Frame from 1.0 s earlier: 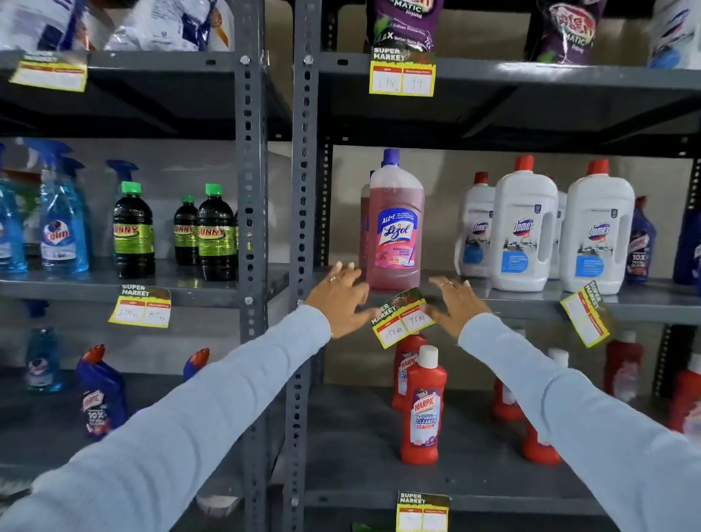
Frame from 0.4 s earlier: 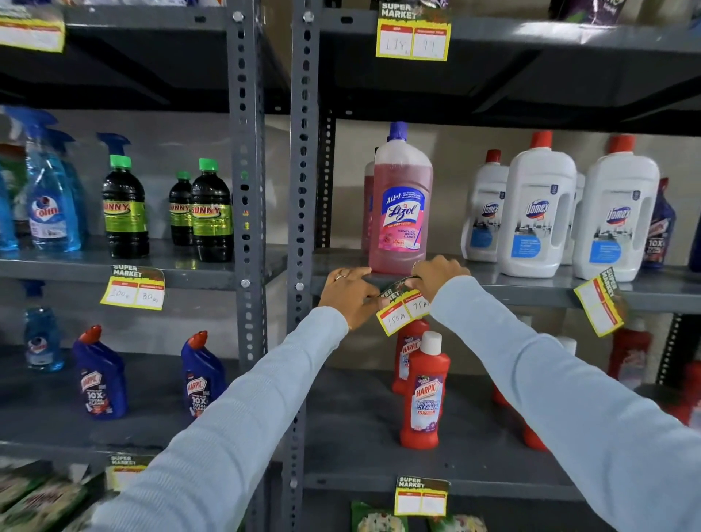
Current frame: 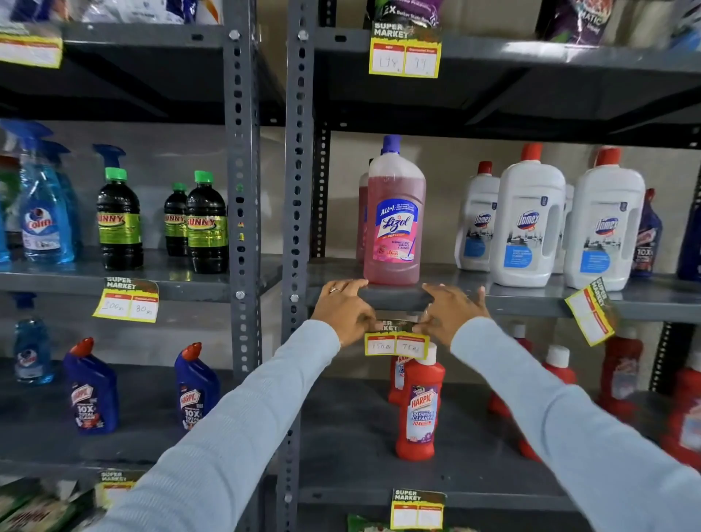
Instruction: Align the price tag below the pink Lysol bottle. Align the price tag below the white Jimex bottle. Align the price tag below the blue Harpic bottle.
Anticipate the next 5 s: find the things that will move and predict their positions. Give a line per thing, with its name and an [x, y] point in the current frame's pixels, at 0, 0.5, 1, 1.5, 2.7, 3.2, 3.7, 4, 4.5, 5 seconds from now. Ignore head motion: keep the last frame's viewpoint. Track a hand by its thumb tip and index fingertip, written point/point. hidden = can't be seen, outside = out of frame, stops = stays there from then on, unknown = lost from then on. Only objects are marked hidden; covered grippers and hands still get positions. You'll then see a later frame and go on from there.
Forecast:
yellow price tag marked 150: [395, 339] [390, 318] [393, 317] [394, 317] [394, 317] [394, 317] [394, 317] [394, 317] [394, 317] hidden
yellow price tag marked 200: [593, 313] [593, 313] [593, 313] [593, 313] [598, 346] [604, 326] [603, 324] [601, 323] stops
left hand: [380, 319]/[376, 319] [374, 305]/[363, 312] [378, 296]/[362, 311] [369, 284]/[385, 267] [600, 328]/[598, 337] [602, 314]/[592, 312] [597, 305]/[585, 305] [593, 305]/[576, 286] [593, 283]/[595, 266] outside
right hand: [415, 328]/[418, 325] [406, 303]/[420, 308] [405, 296]/[424, 303] [493, 294]/[489, 280] [624, 337]/[619, 335] [623, 308]/[626, 307] [623, 302]/[639, 299] [623, 302]/[650, 299] outside outside

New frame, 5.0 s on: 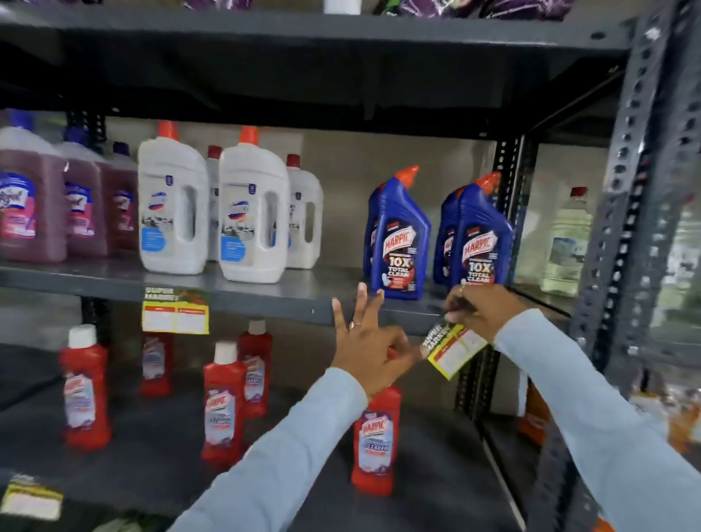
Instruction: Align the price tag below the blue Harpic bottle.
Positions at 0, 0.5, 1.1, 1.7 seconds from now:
yellow price tag marked 220: [452, 346] [456, 360] [451, 357] [455, 347]
left hand: [425, 346]/[407, 348] [426, 338]/[421, 339] [434, 331]/[424, 337] [437, 326]/[421, 333]
right hand: [451, 317]/[448, 312] [469, 338]/[466, 330] [474, 337]/[473, 333] [475, 323]/[487, 327]

